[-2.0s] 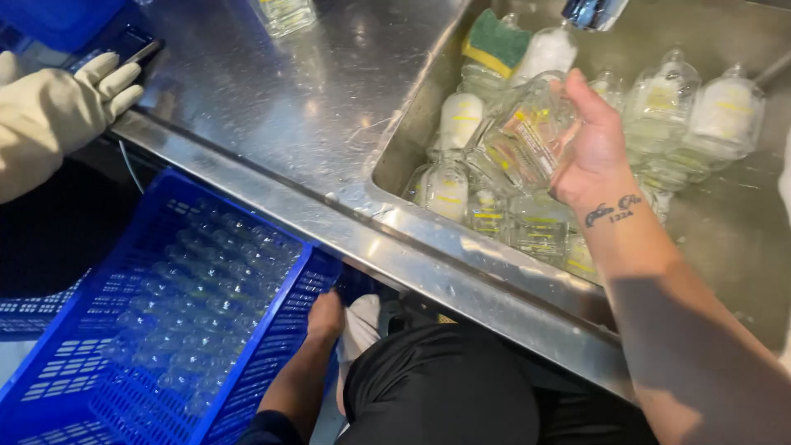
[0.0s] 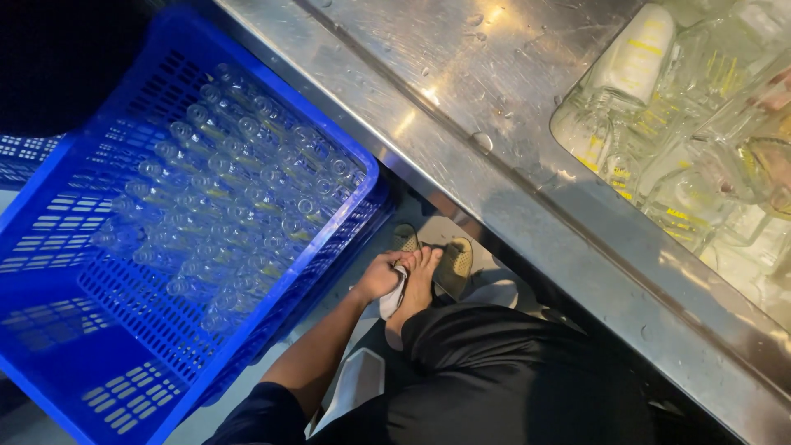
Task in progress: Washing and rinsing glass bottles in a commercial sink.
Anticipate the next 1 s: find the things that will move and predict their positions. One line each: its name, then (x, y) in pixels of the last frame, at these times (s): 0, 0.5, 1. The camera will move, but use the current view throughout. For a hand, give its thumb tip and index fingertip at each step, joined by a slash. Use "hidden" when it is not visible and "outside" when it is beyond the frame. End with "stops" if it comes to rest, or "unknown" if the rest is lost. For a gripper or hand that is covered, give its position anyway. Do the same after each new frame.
white sock: (394, 292) (397, 282) (418, 287)
left hand: (408, 264)/(412, 257) (386, 276)/(389, 268) (405, 288)/(408, 281)

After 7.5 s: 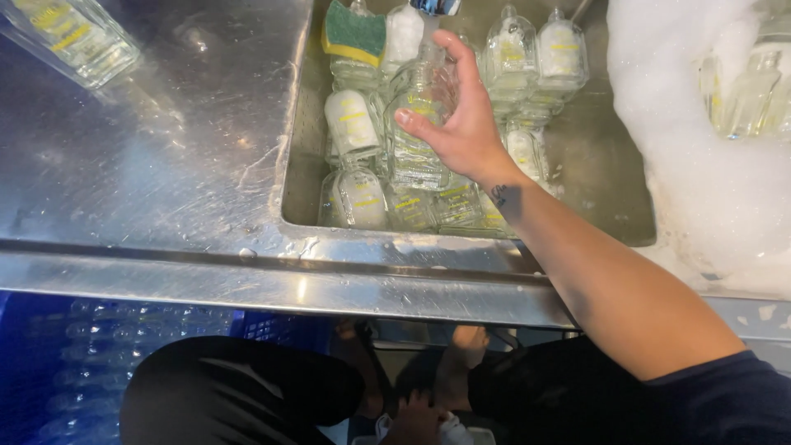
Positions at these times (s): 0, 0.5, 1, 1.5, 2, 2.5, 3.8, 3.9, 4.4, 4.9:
pair of clear glass bottles with yellow print: (420, 126) (439, 125) (424, 94) (429, 90) (423, 104) (423, 97) (420, 94) (423, 93) (425, 89) (419, 80)
pair of clear glass bottles with yellow print: hidden hidden hidden (458, 191) (458, 191) (458, 191) (445, 188) (448, 179) (449, 163) (428, 151)
right hand: (399, 122)/(436, 41) (411, 118)/(453, 42) (399, 111)/(438, 22) (411, 101)/(447, 31) (408, 105)/(432, 46) (408, 103)/(424, 43) (445, 188)/(459, 151) (445, 174)/(462, 160) (460, 153)/(465, 138) outside

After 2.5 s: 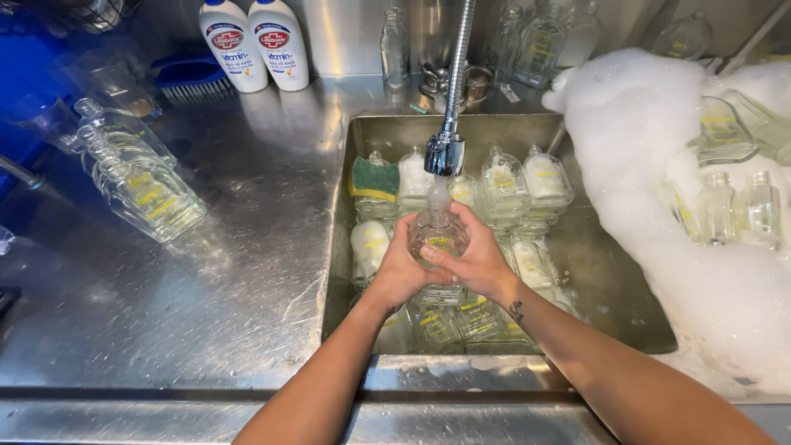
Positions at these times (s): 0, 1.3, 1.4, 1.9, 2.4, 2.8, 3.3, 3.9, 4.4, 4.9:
pair of clear glass bottles with yellow print: (438, 245) (435, 240) (437, 240) (438, 237) (433, 231) (429, 224) (432, 232) (436, 231) (435, 239) (454, 236)
pair of clear glass bottles with yellow print: (477, 316) (467, 315) (468, 307) (467, 293) (448, 288) (448, 288) (452, 297) (473, 268) (539, 217) (575, 208)
left hand: (454, 280)/(425, 214) (456, 261)/(418, 205) (455, 259)/(419, 203) (458, 258)/(424, 202) (456, 256)/(417, 201) (450, 254)/(413, 201) (450, 256)/(412, 201) (453, 264)/(418, 205) (454, 262)/(420, 207) (456, 221)/(434, 193)
right hand: (427, 252)/(433, 206) (466, 311)/(472, 275) (463, 299)/(477, 283) (474, 278)/(476, 263) (427, 113)/(419, 78) (461, 215)/(463, 187) (450, 298)/(439, 254) (489, 268)/(486, 234) (593, 193)/(555, 187) (621, 187)/(568, 172)

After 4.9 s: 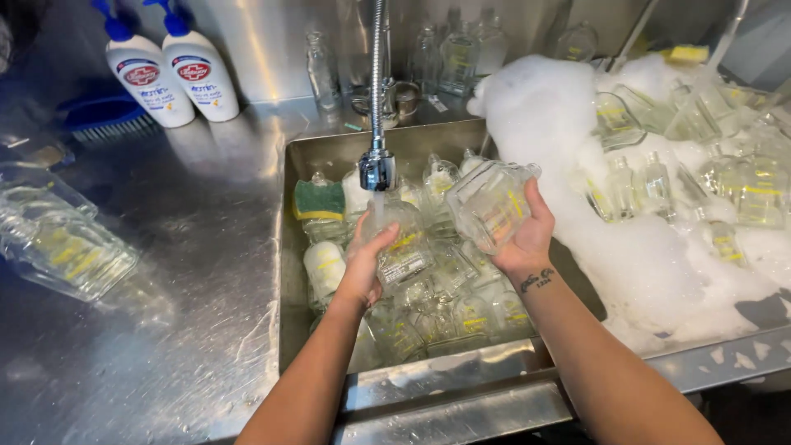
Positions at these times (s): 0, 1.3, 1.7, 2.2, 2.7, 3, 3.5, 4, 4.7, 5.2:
pair of clear glass bottles with yellow print: (398, 245) (345, 267) (327, 225) (311, 209) (309, 210) (304, 204) (295, 195) (290, 188) (287, 164) (276, 168)
pair of clear glass bottles with yellow print: (491, 205) (430, 259) (424, 267) (406, 268) (409, 274) (411, 275) (412, 276) (415, 277) (413, 275) (418, 283)
left hand: (396, 230)/(374, 206) (368, 261)/(329, 214) (309, 273)/(354, 196) (316, 261)/(367, 191) (310, 270)/(373, 189) (315, 266)/(371, 186) (318, 250)/(367, 193) (348, 220)/(372, 196) (353, 214)/(380, 185) (342, 212)/(371, 181)
right hand: (535, 179)/(490, 171) (396, 270)/(407, 214) (387, 293)/(395, 221) (380, 294)/(394, 232) (380, 295)/(390, 230) (380, 299)/(387, 230) (380, 302)/(385, 231) (383, 303)/(384, 235) (375, 296)/(384, 234) (377, 301)/(387, 228)

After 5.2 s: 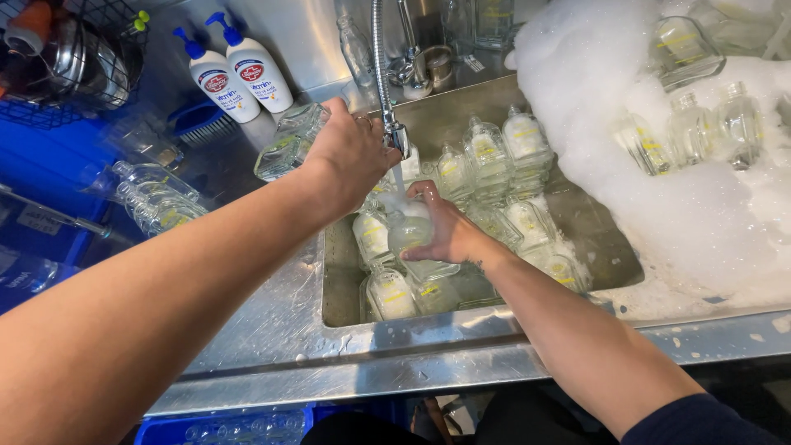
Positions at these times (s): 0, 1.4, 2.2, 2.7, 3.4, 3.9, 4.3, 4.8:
pair of clear glass bottles with yellow print: (299, 146) (302, 165) (299, 169) (288, 165) (296, 234) (303, 194) (303, 201) (376, 220)
pair of clear glass bottles with yellow print: (418, 237) (418, 232) (422, 234) (416, 224) (412, 225) (416, 221) (406, 225) (474, 198)
left hand: (358, 179)/(385, 150) (356, 193)/(381, 163) (351, 197)/(383, 165) (351, 202)/(374, 182) (301, 265)/(338, 176) (286, 215)/(293, 164) (265, 218)/(286, 177) (381, 220)/(350, 180)
right hand: (404, 259)/(412, 193) (402, 252)/(406, 197) (407, 253)/(413, 185) (401, 242)/(421, 183) (399, 252)/(411, 192) (403, 219)/(423, 184) (391, 206)/(408, 181) (493, 163)/(477, 167)

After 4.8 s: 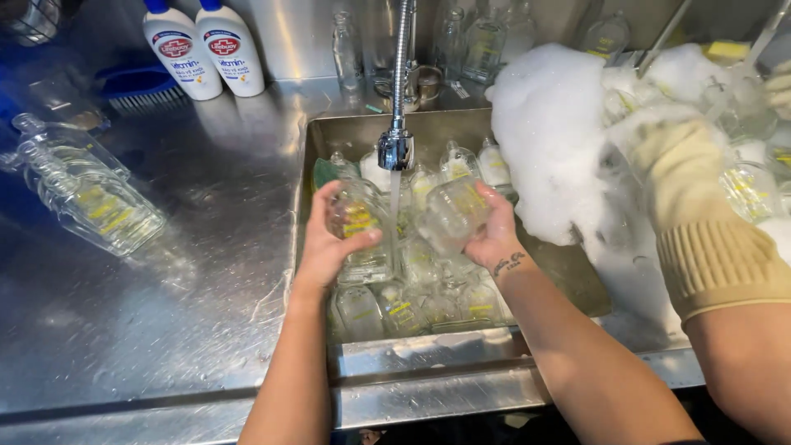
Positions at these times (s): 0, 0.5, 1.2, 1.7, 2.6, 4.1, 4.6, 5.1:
pair of clear glass bottles with yellow print: (358, 229) (397, 238) (394, 242) (392, 241) (395, 237) (390, 227) stops
pair of clear glass bottles with yellow print: (454, 215) (456, 202) (478, 187) (479, 186) (473, 187) (476, 192) stops
left hand: (367, 230)/(332, 182) (419, 256)/(387, 194) (415, 257)/(385, 196) (413, 257)/(383, 196) (416, 255)/(386, 196) (411, 236)/(371, 192) stops
right hand: (479, 183)/(459, 185) (497, 178)/(471, 170) (520, 174)/(489, 163) (522, 174)/(489, 163) (516, 173)/(484, 162) (518, 174)/(484, 164) stops

